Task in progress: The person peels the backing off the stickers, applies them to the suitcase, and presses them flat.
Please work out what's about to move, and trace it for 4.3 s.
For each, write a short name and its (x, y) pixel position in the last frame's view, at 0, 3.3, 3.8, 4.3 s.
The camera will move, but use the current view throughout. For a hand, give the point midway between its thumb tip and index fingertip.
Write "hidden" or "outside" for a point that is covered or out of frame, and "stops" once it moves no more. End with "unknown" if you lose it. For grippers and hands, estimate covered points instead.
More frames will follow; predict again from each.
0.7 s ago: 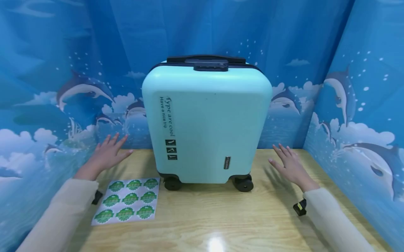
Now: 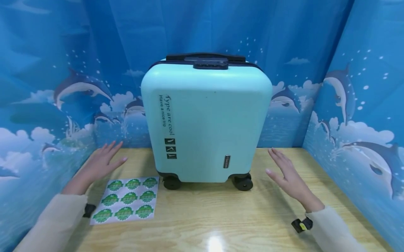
white sheet of green stickers: (128, 200) (130, 200) (137, 208) (152, 215)
round green sticker: (115, 185) (117, 187) (124, 192) (138, 198)
right hand: (268, 160) (136, 202) (144, 212) (163, 218)

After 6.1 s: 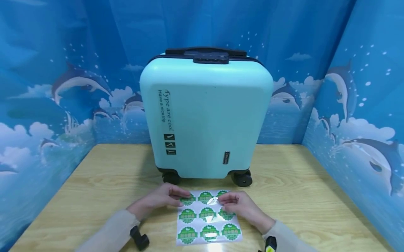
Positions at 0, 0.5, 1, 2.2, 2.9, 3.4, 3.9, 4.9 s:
white sheet of green stickers: (208, 216) (212, 218) (214, 217) (214, 217) (214, 217) (215, 217) (215, 217) (219, 218)
round green sticker: (187, 199) (191, 200) (193, 200) (193, 200) (193, 200) (194, 200) (195, 200) (199, 201)
left hand: (186, 200) (188, 199) (184, 193) (185, 195) (185, 196) (186, 195) (188, 195) (193, 195)
right hand: (219, 204) (223, 205) (221, 201) (196, 195) (197, 198) stops

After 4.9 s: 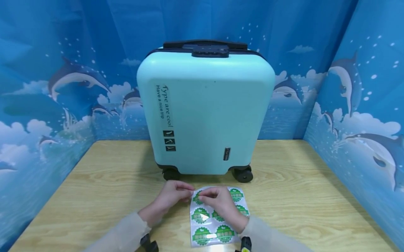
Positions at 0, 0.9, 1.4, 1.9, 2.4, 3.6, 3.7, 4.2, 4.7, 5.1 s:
round green sticker: (199, 197) (202, 197) (202, 197) (202, 197) (202, 197) (204, 198) (204, 198) (205, 198) (206, 197) (209, 194)
left hand: (193, 191) (198, 195) (198, 196) (197, 197) (198, 197) (194, 192) (194, 192) (191, 191) (187, 188) (184, 188)
right hand: (198, 196) (198, 199) (199, 200) (199, 201) (200, 203) (204, 203) (205, 203) (207, 202) (210, 202) (214, 201)

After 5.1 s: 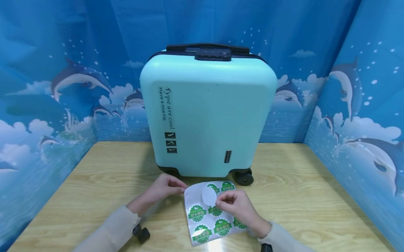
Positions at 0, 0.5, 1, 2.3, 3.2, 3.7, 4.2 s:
round green sticker: (210, 196) (210, 192) (208, 188) (208, 164) (208, 165) (204, 155) (203, 147)
left hand: (185, 190) (183, 191) (182, 189) (205, 175) (204, 170) (195, 159) (192, 150)
right hand: (215, 203) (217, 199) (215, 195) (213, 171) (209, 166) (214, 164) (216, 151)

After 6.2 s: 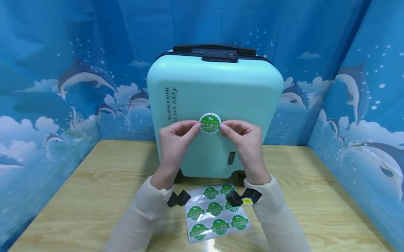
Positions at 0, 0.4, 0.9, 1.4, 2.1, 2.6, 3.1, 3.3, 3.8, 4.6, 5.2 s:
round green sticker: (210, 123) (211, 113) (213, 106) (213, 99) (214, 98) stops
left hand: (199, 123) (200, 114) (202, 106) (201, 100) (202, 98) (203, 97) stops
right hand: (220, 124) (222, 114) (225, 106) (225, 99) (227, 97) stops

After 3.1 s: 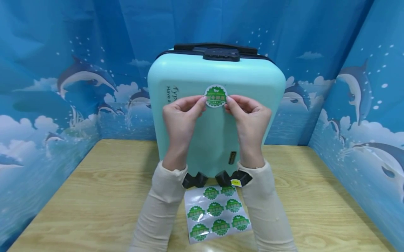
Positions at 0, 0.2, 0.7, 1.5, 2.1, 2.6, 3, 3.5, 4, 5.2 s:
left hand: (205, 96) (205, 96) (205, 95) (203, 96) (205, 94) (211, 93) (215, 93) (220, 93) (223, 94) (214, 122)
right hand: (228, 95) (228, 95) (228, 95) (228, 95) (228, 95) (228, 95) (228, 94) (228, 94) (228, 98) (225, 154)

